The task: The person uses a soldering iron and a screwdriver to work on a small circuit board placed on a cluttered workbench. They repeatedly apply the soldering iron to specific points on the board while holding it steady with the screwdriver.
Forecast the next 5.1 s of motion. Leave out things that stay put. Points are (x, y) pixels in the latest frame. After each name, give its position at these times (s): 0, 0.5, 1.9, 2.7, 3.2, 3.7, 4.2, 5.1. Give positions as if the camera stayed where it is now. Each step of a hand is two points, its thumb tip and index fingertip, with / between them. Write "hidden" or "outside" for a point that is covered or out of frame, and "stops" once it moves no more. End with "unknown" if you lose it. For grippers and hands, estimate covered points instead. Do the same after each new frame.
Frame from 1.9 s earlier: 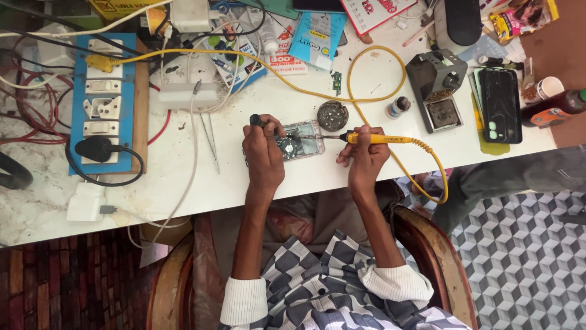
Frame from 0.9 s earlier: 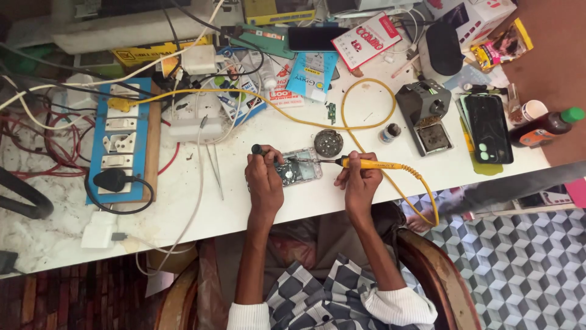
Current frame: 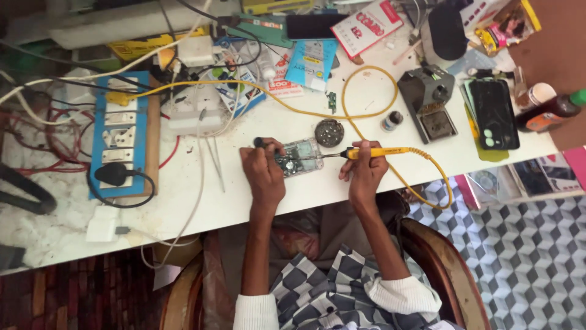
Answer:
yellow soldering iron: (361, 153) (360, 153) (358, 152) (357, 154) (359, 155) (359, 153) (359, 151) (340, 129)
right hand: (367, 144)/(355, 148) (365, 143)/(352, 149) (363, 143)/(351, 149) (357, 144)/(351, 151) (362, 144)/(353, 153) (363, 145)/(352, 151) (359, 140)/(354, 152) (321, 123)/(331, 134)

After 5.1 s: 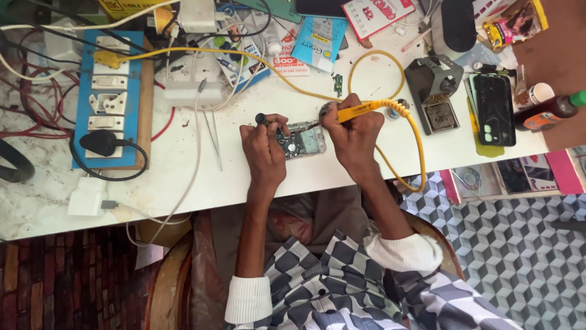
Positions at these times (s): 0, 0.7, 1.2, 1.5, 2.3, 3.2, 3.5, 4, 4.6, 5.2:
yellow soldering iron: (348, 114) (369, 131) (365, 136) (363, 138) (363, 136) (342, 116) (350, 109) (372, 139) (371, 142) (366, 140)
right hand: (330, 106)/(338, 119) (377, 119)/(363, 127) (372, 125)/(357, 132) (370, 126)/(356, 134) (369, 125)/(356, 134) (327, 105)/(333, 123) (335, 97)/(343, 118) (380, 125)/(365, 133) (370, 131)/(366, 141) (367, 134)/(359, 136)

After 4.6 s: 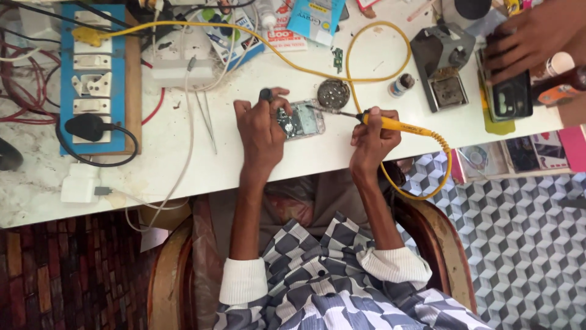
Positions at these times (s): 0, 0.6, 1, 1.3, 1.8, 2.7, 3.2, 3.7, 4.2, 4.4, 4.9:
yellow soldering iron: (376, 121) (371, 120) (366, 122) (369, 121) (370, 119) (373, 121) (374, 119) (368, 115) (366, 117) stops
black and green screwdriver: (272, 100) (257, 104) (254, 103) (253, 102) (252, 101) (252, 102) (257, 103) (263, 100) (257, 103) stops
left hand: (271, 106)/(284, 99) (263, 101)/(273, 105) (260, 102)/(271, 106) (262, 100)/(273, 104) (261, 98)/(270, 103) (258, 97)/(270, 104) (262, 99)/(272, 106) (267, 97)/(274, 107) (261, 101)/(272, 106) (261, 99)/(271, 105) (259, 105)/(273, 104)
right hand: (376, 109)/(371, 120) (372, 113)/(364, 114) (365, 112)/(360, 118) (369, 112)/(363, 117) (370, 109)/(362, 114) (373, 111)/(366, 116) (378, 109)/(367, 114) (365, 112)/(361, 108) (366, 109)/(358, 115) (363, 108)/(356, 115) (360, 109)/(355, 115)

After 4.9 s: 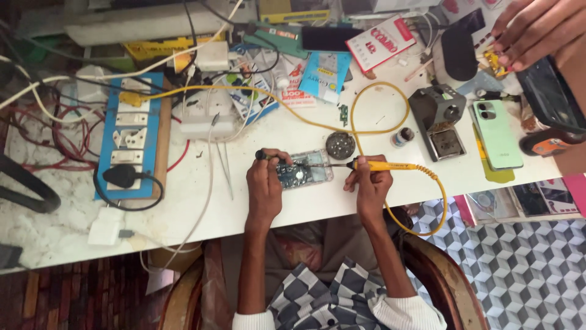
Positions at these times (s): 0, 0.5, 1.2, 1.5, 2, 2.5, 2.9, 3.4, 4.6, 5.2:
right hand: (363, 159)/(359, 164) (363, 156)/(358, 160) (361, 153)/(357, 158) (361, 155)/(357, 157) (361, 154)/(357, 159) (376, 151)/(366, 154) (367, 151)/(361, 157) (367, 150)/(360, 157) (365, 154)/(360, 159) (366, 156)/(362, 160)

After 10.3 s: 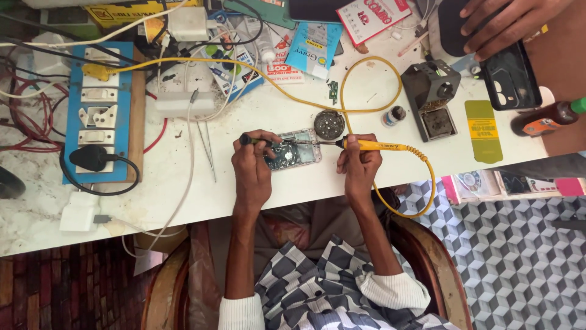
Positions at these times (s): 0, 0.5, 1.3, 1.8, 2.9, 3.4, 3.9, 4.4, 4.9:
right hand: (352, 138)/(349, 143) (366, 134)/(357, 140) (363, 134)/(355, 139) (360, 134)/(352, 141) (358, 135)/(351, 143) (360, 135)/(353, 144) (354, 136)/(348, 142) (357, 136)/(351, 141) (366, 136)/(358, 142)

